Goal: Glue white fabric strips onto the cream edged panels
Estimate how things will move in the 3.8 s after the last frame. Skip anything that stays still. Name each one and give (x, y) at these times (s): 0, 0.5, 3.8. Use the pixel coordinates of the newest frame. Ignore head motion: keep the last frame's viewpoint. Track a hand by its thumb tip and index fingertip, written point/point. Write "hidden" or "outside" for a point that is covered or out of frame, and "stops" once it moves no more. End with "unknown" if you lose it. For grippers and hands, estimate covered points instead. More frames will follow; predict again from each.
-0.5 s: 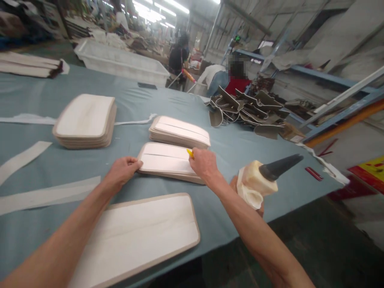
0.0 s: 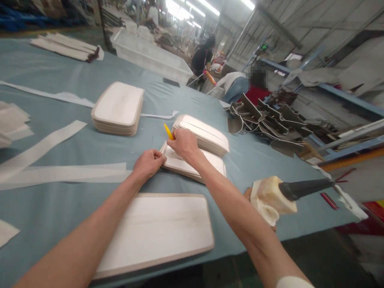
yellow glue brush: (170, 134) (171, 132) (288, 210)
right hand: (172, 139)/(174, 139) (166, 126)/(169, 134) (290, 217)/(288, 221)

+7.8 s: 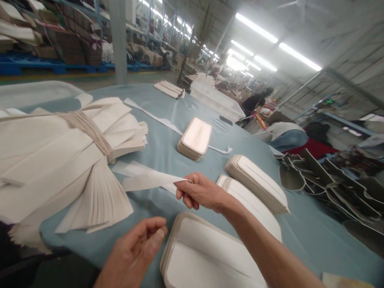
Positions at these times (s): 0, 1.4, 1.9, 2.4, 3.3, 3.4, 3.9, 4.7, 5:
white fabric strip: (153, 180) hidden (169, 277) outside (189, 210) (192, 208) outside outside outside
white fabric strip: hidden hidden hidden hidden (130, 201) (126, 199) (157, 172) stops

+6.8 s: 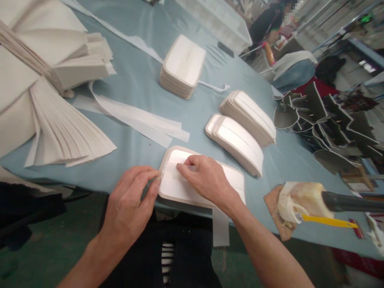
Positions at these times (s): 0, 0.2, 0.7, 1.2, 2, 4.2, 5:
white fabric strip: (207, 196) (208, 196) (210, 196) (204, 179) (235, 182) (203, 174) (201, 177)
left hand: (155, 181)/(159, 176) (159, 169)/(163, 167) (169, 168)/(170, 167) (168, 167)/(168, 166) unknown
right hand: (180, 165)/(184, 175) (181, 165)/(184, 174) (180, 164)/(183, 174) (209, 174)/(217, 184) (248, 177)/(262, 186) (243, 185)/(245, 185) (232, 184)/(229, 186)

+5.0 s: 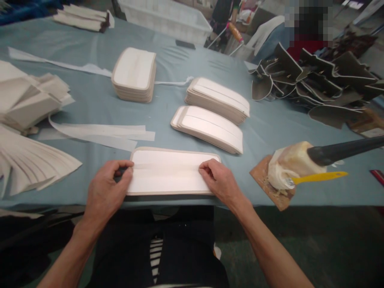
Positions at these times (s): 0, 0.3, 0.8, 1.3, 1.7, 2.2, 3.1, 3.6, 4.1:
white fabric strip: (168, 170) (176, 173) (174, 170) stops
left hand: (129, 169)/(131, 166) (166, 186)/(166, 169) (175, 194)/(172, 167) (180, 197)/(171, 167) (161, 207)/(150, 176) (131, 179)/(131, 158) (122, 186)/(122, 187) unknown
right hand: (203, 169)/(201, 172) (202, 169)/(200, 171) (173, 193)/(173, 170) (198, 196)/(201, 172) (197, 196)/(200, 171) (197, 196)/(199, 171) (195, 194)/(200, 171) (201, 194)/(212, 169) (217, 135)/(227, 120)

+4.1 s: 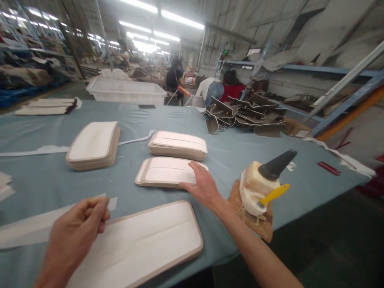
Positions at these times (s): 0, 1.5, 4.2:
yellow glue brush: (273, 195) (273, 195) (293, 209)
cream edged panel: (174, 171) (142, 199) hidden
right hand: (183, 182)/(188, 166) (181, 198)/(168, 189) (293, 204)/(287, 209)

